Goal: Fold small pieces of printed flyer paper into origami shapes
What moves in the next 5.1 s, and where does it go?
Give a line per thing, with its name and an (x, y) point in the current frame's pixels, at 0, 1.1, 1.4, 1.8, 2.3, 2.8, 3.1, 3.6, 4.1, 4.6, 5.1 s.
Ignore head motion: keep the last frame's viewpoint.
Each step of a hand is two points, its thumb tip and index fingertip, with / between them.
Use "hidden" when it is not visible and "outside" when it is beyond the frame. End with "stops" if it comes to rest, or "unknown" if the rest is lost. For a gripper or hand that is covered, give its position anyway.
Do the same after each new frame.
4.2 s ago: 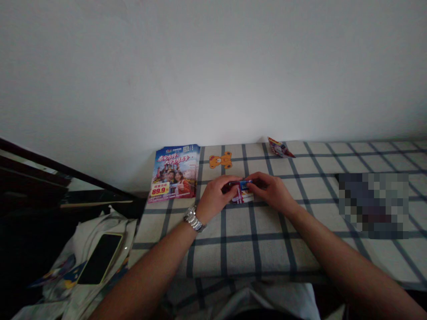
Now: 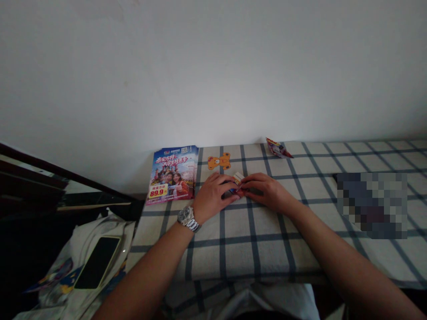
small folded printed flyer paper: (237, 185) (240, 185) (240, 186) (240, 187) (239, 190) (239, 190) (240, 190) (240, 191) (240, 193) (241, 194) (240, 189)
left hand: (239, 197)/(239, 189) (234, 190)/(234, 189) (234, 189)/(234, 188) (234, 186)/(232, 186) (233, 187)/(231, 185) (233, 186)/(233, 182) (234, 188)/(237, 183) (236, 190)/(239, 186) (236, 191)/(241, 187) (236, 190)/(241, 186) (235, 184)/(238, 179)
right hand: (245, 194)/(241, 191) (247, 189)/(245, 190) (248, 190)/(245, 188) (249, 185)/(248, 185) (248, 187)/(247, 186) (248, 185)/(241, 183) (247, 186)/(241, 183) (245, 189)/(243, 187) (245, 188)/(242, 179) (245, 189)/(245, 181) (247, 186)/(250, 178)

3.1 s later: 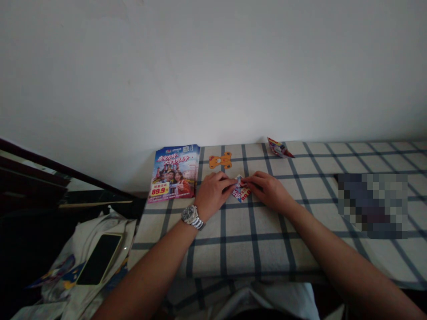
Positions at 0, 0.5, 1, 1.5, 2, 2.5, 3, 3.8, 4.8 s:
left hand: (235, 187)/(238, 183) (237, 189)/(240, 186) (236, 190)/(241, 186) (236, 189)/(242, 185) (236, 183)/(239, 178) (238, 184)/(239, 180) (238, 184)/(239, 180) (235, 178)/(236, 178) (239, 182)/(240, 179)
right hand: (248, 185)/(242, 182) (246, 188)/(244, 186) (245, 187)/(243, 178) (246, 189)/(246, 181) (248, 186)/(251, 178) (248, 183)/(248, 183) stops

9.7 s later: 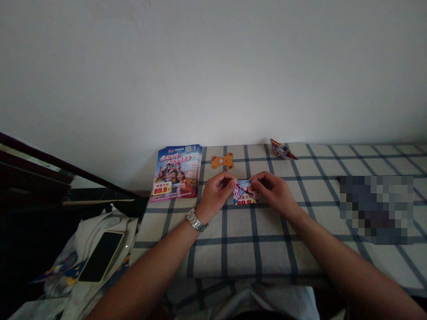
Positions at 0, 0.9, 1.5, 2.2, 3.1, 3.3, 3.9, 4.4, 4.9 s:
left hand: (239, 181)/(237, 185) (241, 184)/(237, 185) (240, 184)/(238, 187) (241, 183)/(240, 183) (243, 189)/(242, 188) stops
right hand: (252, 182)/(251, 183) (252, 181)/(251, 183) (251, 183)/(251, 185) (251, 183)/(251, 185) (248, 187)/(245, 184) (250, 184)/(246, 180) (250, 186)/(249, 189) (247, 190)/(244, 189) (250, 187)/(247, 188)

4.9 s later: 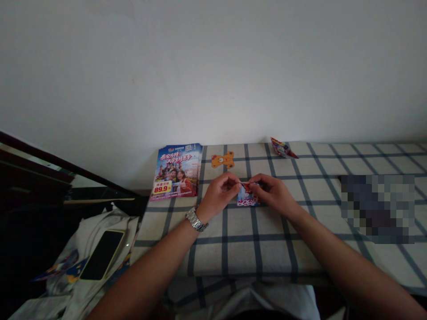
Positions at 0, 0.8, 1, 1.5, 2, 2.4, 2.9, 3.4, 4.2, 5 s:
right hand: (250, 186)/(247, 187) (249, 185)/(246, 179) (252, 182)/(249, 179) (253, 181)/(248, 178) (252, 181)/(249, 180) (255, 179)/(248, 180) (255, 179)/(249, 181) (254, 180)/(249, 181) (253, 180)/(251, 183) (251, 183)/(248, 184)

